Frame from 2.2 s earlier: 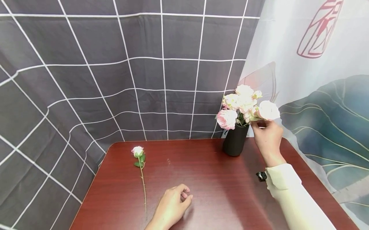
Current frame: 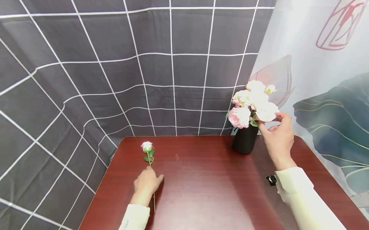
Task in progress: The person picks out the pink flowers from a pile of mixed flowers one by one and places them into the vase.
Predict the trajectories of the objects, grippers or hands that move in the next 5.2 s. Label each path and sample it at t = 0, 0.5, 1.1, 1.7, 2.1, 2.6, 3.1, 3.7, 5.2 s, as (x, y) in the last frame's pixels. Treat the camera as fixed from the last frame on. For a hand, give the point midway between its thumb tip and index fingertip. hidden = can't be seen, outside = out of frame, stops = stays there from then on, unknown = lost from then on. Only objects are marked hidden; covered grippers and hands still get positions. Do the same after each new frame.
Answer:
pink rose with leafy stem: (149, 157) (148, 156) (164, 145) (215, 150) (226, 159) (273, 139) (303, 95) (278, 92) (256, 100)
left hand: (157, 174) (153, 179) (168, 174) (200, 185) (205, 187) (201, 182) (201, 191) stops
right hand: (273, 117) (256, 147) (218, 171) (209, 167) (215, 166) (258, 143) (289, 98) (272, 101) (260, 102)

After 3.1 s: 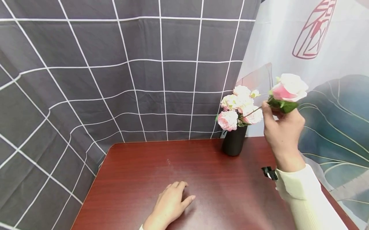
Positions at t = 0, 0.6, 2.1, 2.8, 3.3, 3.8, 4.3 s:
pink rose with leafy stem: (283, 98) (261, 96) (242, 103) (243, 104) (238, 106) (240, 107) (243, 106)
right hand: (271, 101) (257, 104) (246, 105) (245, 111) (246, 107) (247, 109) (249, 111)

